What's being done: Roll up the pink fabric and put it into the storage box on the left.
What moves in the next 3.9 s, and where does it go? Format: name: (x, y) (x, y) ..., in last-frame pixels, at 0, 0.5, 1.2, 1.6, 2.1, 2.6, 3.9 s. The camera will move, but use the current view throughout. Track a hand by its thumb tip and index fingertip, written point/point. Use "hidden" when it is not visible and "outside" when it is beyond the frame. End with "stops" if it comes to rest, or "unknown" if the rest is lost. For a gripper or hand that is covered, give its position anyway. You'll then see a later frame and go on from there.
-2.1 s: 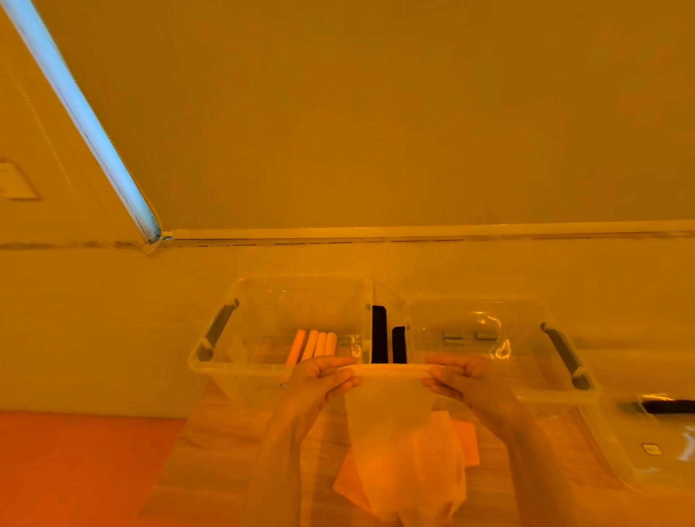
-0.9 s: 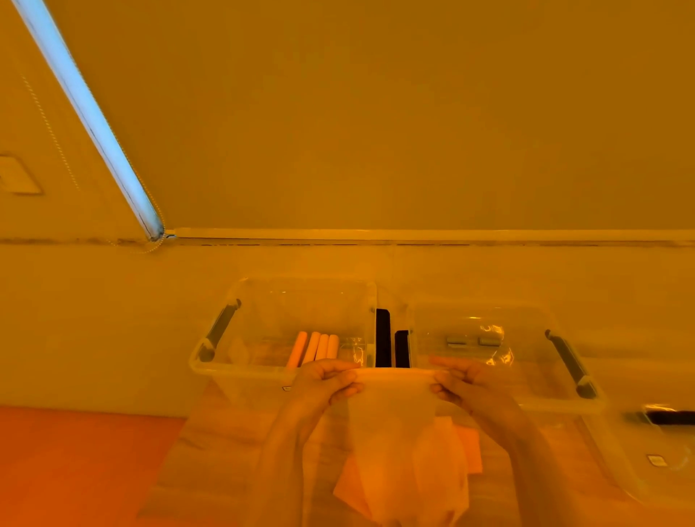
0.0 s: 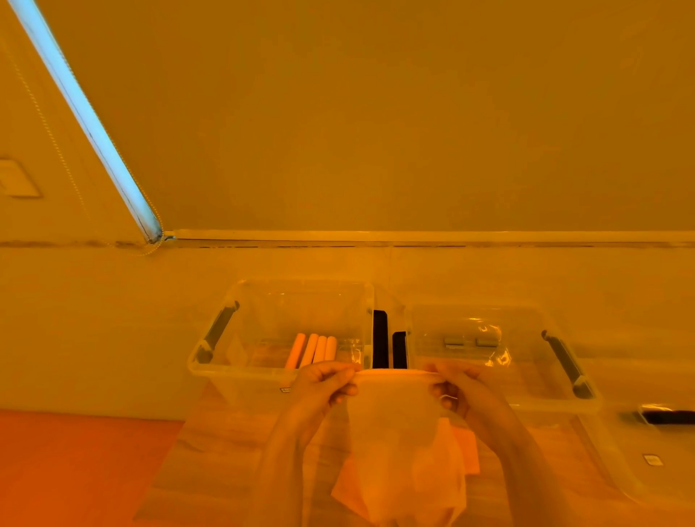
right hand: (434, 370)/(423, 369) (433, 379)/(426, 378) (433, 379)/(426, 369) (435, 386)/(429, 380) (440, 375)/(429, 371) (432, 379)/(423, 374) (427, 380)/(421, 378)

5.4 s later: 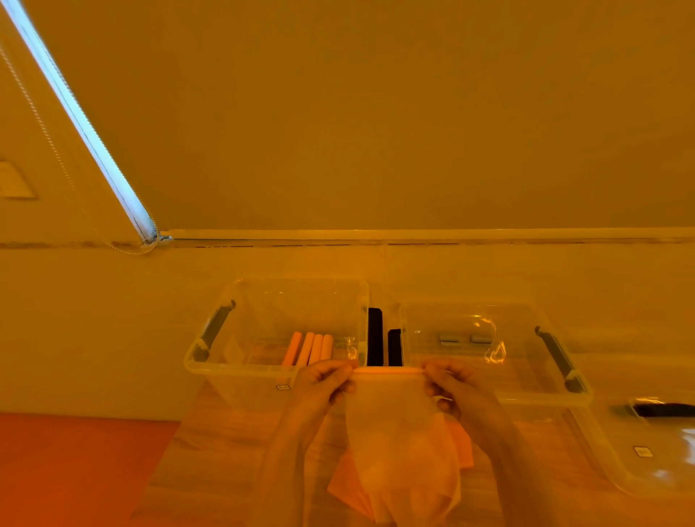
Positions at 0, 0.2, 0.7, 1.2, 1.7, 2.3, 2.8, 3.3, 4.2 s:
left hand: (349, 370)/(356, 363) (352, 377)/(353, 360) (351, 367)/(359, 358) (356, 359)/(358, 341) (353, 357)/(362, 347) (356, 359)/(358, 352) (353, 362)/(363, 353) (357, 365)/(361, 352) (356, 359)/(361, 348)
right hand: (427, 369)/(417, 367) (425, 376)/(419, 362) (429, 371)/(419, 363) (432, 363)/(426, 347) (433, 360)/(423, 355) stops

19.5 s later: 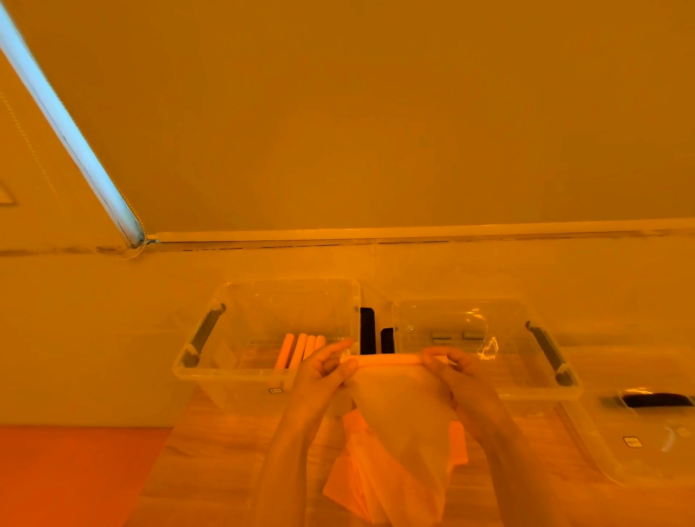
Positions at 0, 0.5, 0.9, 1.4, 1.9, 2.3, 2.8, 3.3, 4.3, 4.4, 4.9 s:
pink fabric strip: (404, 411) (403, 410) (402, 410) (395, 410) (388, 409) (391, 409) (388, 412) stops

